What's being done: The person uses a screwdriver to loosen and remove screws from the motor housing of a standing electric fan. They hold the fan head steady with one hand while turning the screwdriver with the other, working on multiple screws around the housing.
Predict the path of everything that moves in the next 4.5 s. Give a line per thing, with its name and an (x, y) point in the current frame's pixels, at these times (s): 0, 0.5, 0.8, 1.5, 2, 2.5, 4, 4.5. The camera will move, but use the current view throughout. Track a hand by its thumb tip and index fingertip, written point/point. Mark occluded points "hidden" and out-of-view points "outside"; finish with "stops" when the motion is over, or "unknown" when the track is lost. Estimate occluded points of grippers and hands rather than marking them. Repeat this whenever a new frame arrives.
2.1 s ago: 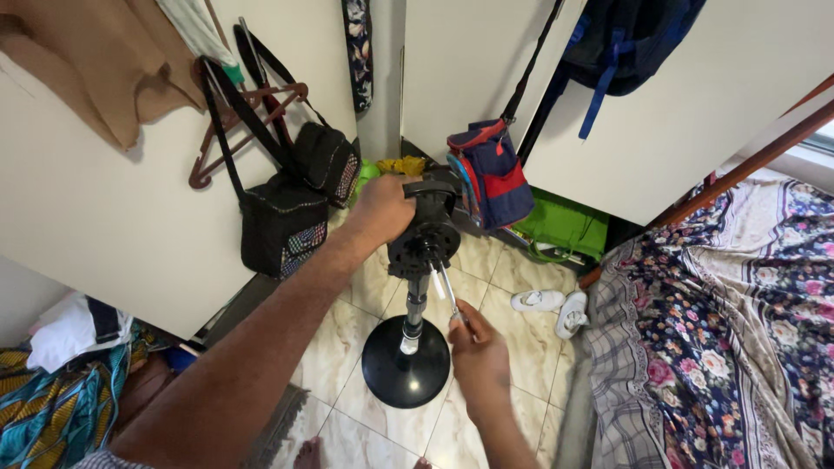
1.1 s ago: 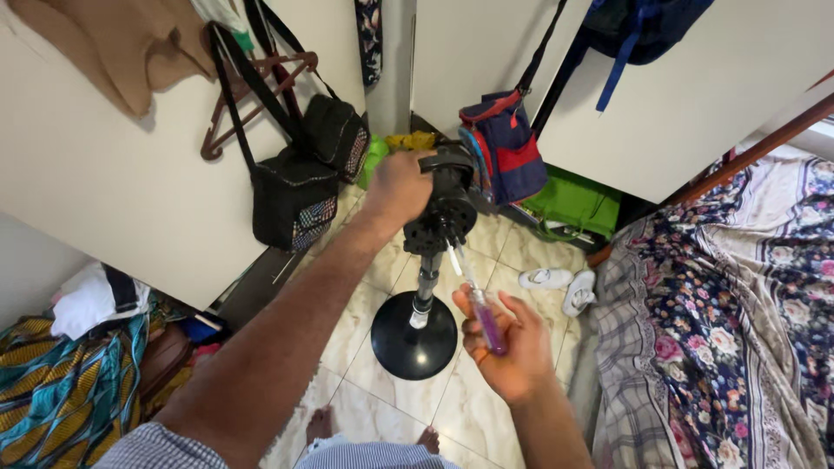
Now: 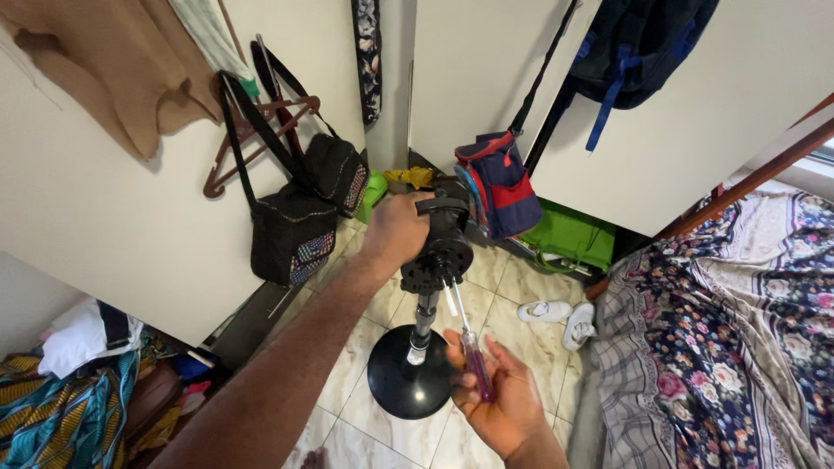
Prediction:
left hand: (428, 211)/(435, 197) (435, 209)/(439, 197) (424, 208)/(436, 191) (426, 214)/(432, 195) (426, 210)/(434, 195) (426, 210)/(433, 195) (445, 219)/(429, 192) (369, 298)/(384, 299)
right hand: (488, 343)/(451, 339) (484, 342)/(448, 331) (460, 351)/(473, 330) (476, 342)/(446, 337) (467, 340)/(443, 346) (471, 339)/(442, 344) (456, 352)/(459, 343) (464, 354)/(472, 340)

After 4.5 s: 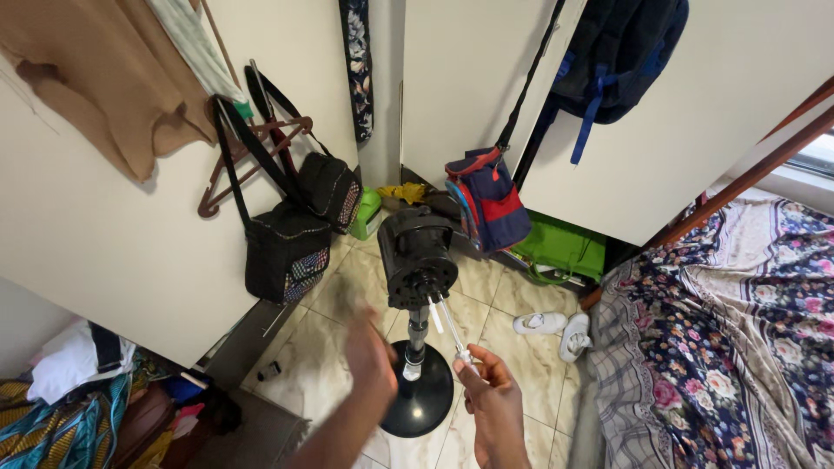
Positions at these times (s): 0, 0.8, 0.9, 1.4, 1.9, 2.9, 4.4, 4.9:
purple-handled screwdriver: (463, 350) (452, 351) (457, 354) (461, 347) (460, 347) (463, 347) (475, 348) (485, 376)
left hand: (363, 310)/(378, 310) (442, 299)/(454, 311) (441, 300)/(455, 304) (441, 301)/(452, 297) (434, 299)/(445, 293) (436, 293)/(447, 290) (431, 293)/(439, 294) (429, 315)/(428, 327)
right hand: (457, 363)/(465, 349) (459, 365)/(457, 361) (450, 376)/(463, 361) (459, 363)/(468, 354) (459, 362)/(465, 351) (466, 364)/(472, 353) (474, 369)/(485, 349) (497, 393)/(501, 378)

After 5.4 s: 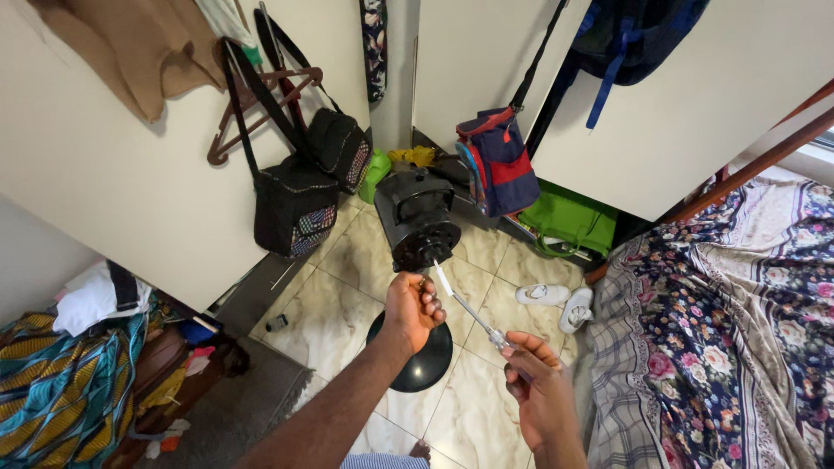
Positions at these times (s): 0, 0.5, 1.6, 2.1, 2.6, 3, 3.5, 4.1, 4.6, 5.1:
purple-handled screwdriver: (494, 336) (482, 328) (445, 305) (440, 298) (441, 295) (439, 301) (429, 297) (436, 301) (454, 302) (429, 302)
black standing fan without blades: (421, 237) (421, 237) (430, 221) stops
left hand: (420, 277)/(424, 290) (391, 289)/(400, 283) (424, 180)/(408, 180) (419, 177)/(407, 178) (419, 177)/(407, 181) (422, 179)/(409, 180) (425, 173)/(415, 179) (424, 179)/(420, 186) (425, 180)/(416, 193) (436, 186)/(416, 170)
right hand: (511, 355)/(512, 338) (502, 335)/(487, 330) (452, 312)/(443, 306) (446, 305)/(439, 300) (449, 305)/(441, 299) (453, 303)/(426, 300) (441, 299)/(422, 295) (447, 299)/(429, 294) (466, 304)/(449, 295) (440, 312)/(428, 297)

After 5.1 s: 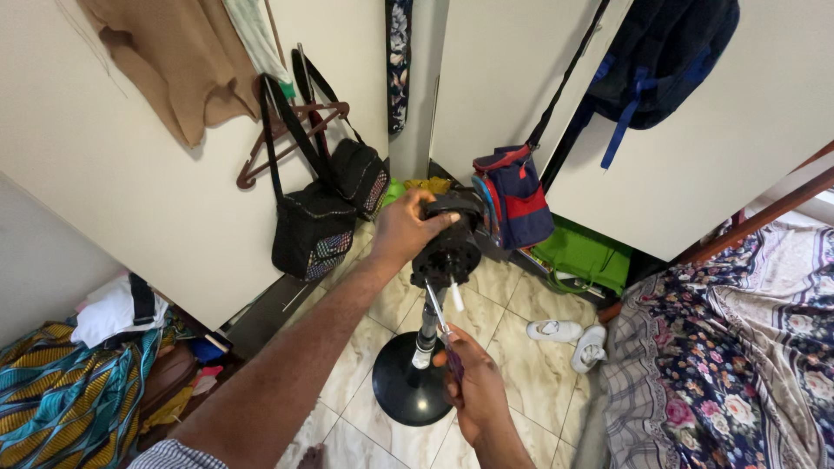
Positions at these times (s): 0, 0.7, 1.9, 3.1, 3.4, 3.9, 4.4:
purple-handled screwdriver: (444, 332) (457, 321) (442, 297) (429, 302) (428, 310) (439, 310) (443, 322)
black standing fan without blades: (444, 251) (450, 255) (443, 233) (444, 236) (446, 238) stops
left hand: (455, 219)/(436, 202) (459, 221)/(463, 194) (440, 192)/(441, 178) (440, 202)/(439, 180) stops
right hand: (455, 342)/(443, 327) (469, 333)/(455, 322) (447, 306)/(438, 296) (435, 315)/(427, 304) (432, 321)/(430, 306) (441, 315)/(437, 308) (454, 330)/(433, 318)

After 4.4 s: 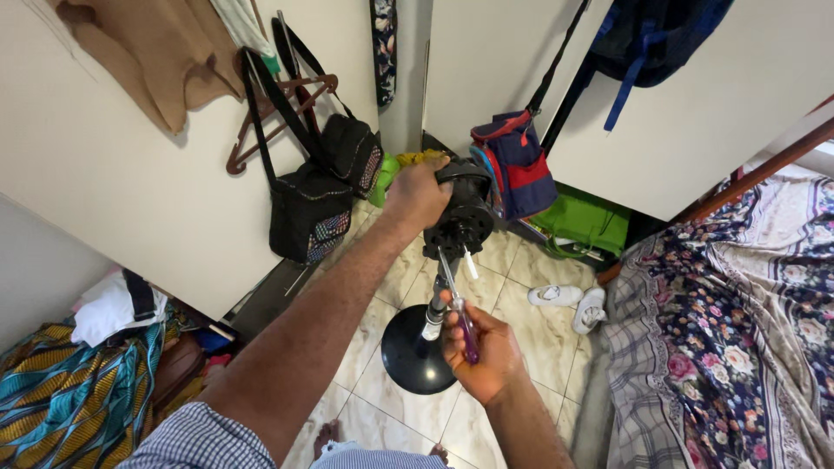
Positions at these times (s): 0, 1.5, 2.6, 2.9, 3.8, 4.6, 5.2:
right hand: (469, 309)/(447, 299) (450, 307)/(459, 296) (467, 317)/(437, 312) (458, 319)/(463, 308) (457, 322)/(451, 315) (464, 318)/(449, 316) (466, 313)/(446, 312)

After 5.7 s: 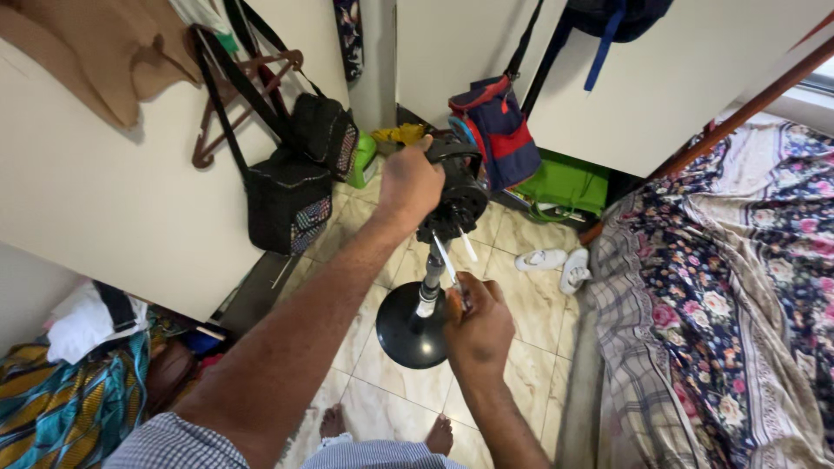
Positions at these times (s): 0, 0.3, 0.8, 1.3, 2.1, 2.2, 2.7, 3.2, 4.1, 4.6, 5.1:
purple-handled screwdriver: (455, 280) (455, 289) (452, 288) (442, 283) (444, 293) (444, 292) (453, 293) (449, 301) (438, 294) stops
left hand: (436, 160)/(431, 137) (439, 160)/(433, 135) (441, 164)/(432, 133) (446, 167)/(434, 154) (463, 198)/(447, 165) (464, 198)/(443, 165) (469, 202)/(446, 176) (469, 210)/(443, 190) (456, 194)/(441, 170) (459, 196)/(432, 182) (457, 198)/(443, 175)
right hand: (454, 291)/(459, 281) (468, 288)/(441, 287) (462, 283)/(435, 286) (430, 295)/(436, 278) (454, 291)/(433, 283) (442, 295)/(435, 287) (449, 303)/(452, 280) (457, 297)/(439, 288) (448, 287)/(424, 283) (433, 287)/(425, 285) (448, 286)/(422, 279)

